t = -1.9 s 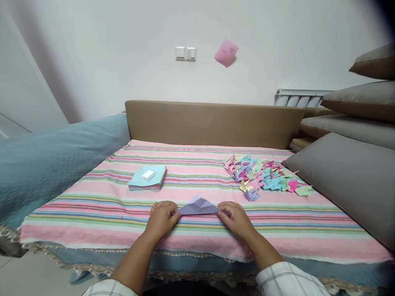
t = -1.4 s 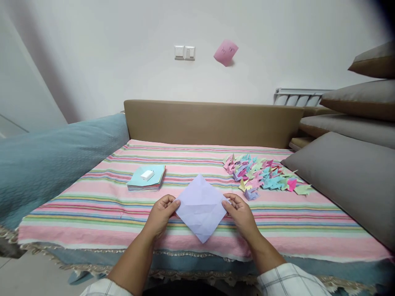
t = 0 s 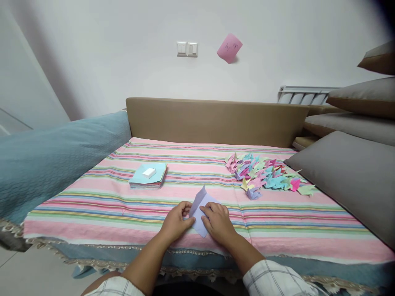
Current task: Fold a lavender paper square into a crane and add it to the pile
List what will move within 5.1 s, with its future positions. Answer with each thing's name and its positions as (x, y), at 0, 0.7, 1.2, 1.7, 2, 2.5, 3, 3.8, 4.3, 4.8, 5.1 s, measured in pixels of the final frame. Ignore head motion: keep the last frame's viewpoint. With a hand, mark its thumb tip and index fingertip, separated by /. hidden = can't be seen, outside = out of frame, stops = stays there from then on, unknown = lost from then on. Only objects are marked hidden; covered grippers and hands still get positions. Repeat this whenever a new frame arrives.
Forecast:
left hand: (193, 218)/(194, 208) (194, 222)/(197, 217) (193, 222)/(199, 214) (194, 222)/(194, 218) (193, 222)/(192, 213) (193, 218)/(192, 214) (193, 218)/(193, 213) (193, 218)/(193, 212) (192, 218)/(195, 208) (193, 210)/(191, 218) (192, 209)/(191, 217)
right hand: (203, 217)/(199, 208) (209, 214)/(205, 212) (207, 214)/(201, 209) (205, 217)/(199, 210) (204, 218)/(199, 211) (209, 212)/(203, 208) (222, 196)/(215, 191) (219, 199)/(210, 194) (217, 201)/(208, 198) (215, 203)/(204, 201) (214, 202)/(203, 202)

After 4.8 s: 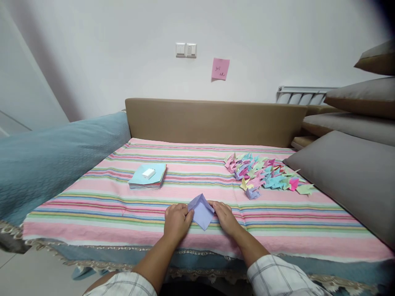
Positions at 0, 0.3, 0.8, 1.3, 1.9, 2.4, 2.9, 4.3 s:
left hand: (192, 210)/(190, 218) (191, 210)/(190, 218) (191, 210)/(190, 218) (192, 210)/(192, 216) (192, 214)/(195, 213) (196, 217)/(195, 213) (195, 222)/(203, 208) (197, 228)/(208, 218)
right hand: (214, 203)/(204, 201) (213, 202)/(202, 202) (211, 201)/(203, 206) (209, 206)/(202, 207) (207, 213)/(203, 209) (207, 215)/(205, 211) (212, 213)/(206, 215) (212, 213)/(203, 208)

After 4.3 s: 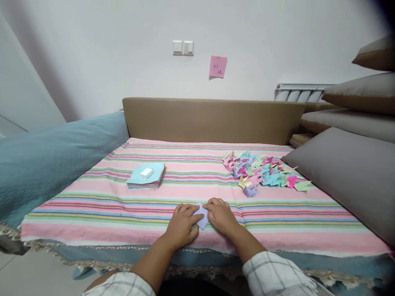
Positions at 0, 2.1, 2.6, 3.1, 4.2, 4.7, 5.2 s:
lavender paper square: (202, 215) (200, 216) (200, 216) (200, 215) (196, 212) (195, 213) (193, 215)
right hand: (210, 212)/(201, 207) (212, 215)/(203, 213) (212, 216)/(203, 214) (212, 215)/(203, 213) (205, 214)/(202, 213) (205, 214)/(202, 211) (201, 217)/(198, 212)

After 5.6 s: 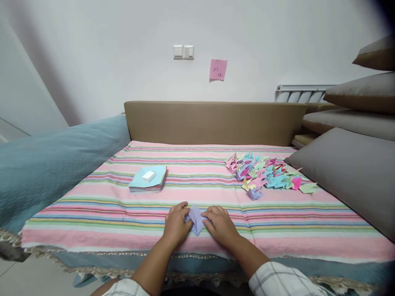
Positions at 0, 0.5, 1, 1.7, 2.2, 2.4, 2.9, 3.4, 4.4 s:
left hand: (189, 220)/(194, 215) (189, 223)/(193, 214) (186, 221)/(194, 213) (190, 218)/(198, 212) (192, 219)/(200, 212) (190, 220)/(199, 212) (190, 221)/(200, 210) (201, 241)/(201, 211) (202, 225)/(203, 210)
right hand: (204, 221)/(200, 215) (202, 222)/(198, 214) (202, 222)/(199, 216) (202, 221)/(199, 215) (202, 221)/(199, 214) (202, 222)/(199, 214) (202, 222)/(199, 215) (203, 221)/(200, 215) (208, 222)/(205, 201)

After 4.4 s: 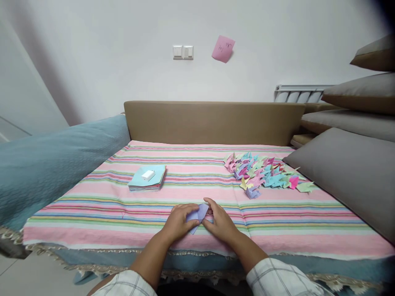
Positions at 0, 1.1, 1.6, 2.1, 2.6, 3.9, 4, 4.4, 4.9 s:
left hand: (200, 223)/(201, 208) (201, 223)/(201, 210) (196, 218)/(193, 221) (196, 220)/(192, 221) (197, 222)/(193, 221) (189, 220)/(185, 223) (189, 218)/(185, 221) (185, 215)/(186, 213) (182, 217)/(186, 217)
right hand: (206, 220)/(203, 200) (207, 218)/(205, 219) (205, 217)/(205, 218) (204, 217)/(205, 219) (204, 218)/(205, 219) (203, 221)/(196, 221) stops

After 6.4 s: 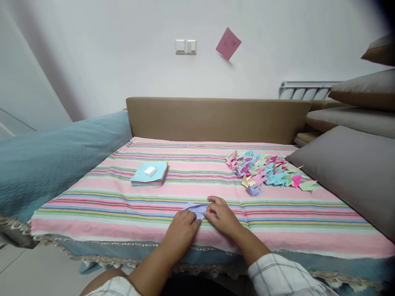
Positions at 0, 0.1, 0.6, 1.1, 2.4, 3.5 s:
right hand: (206, 214)/(206, 215) (207, 213)/(207, 214) (207, 214)/(207, 215) (206, 213)/(205, 214) (212, 213)/(213, 213) (212, 223)/(199, 219)

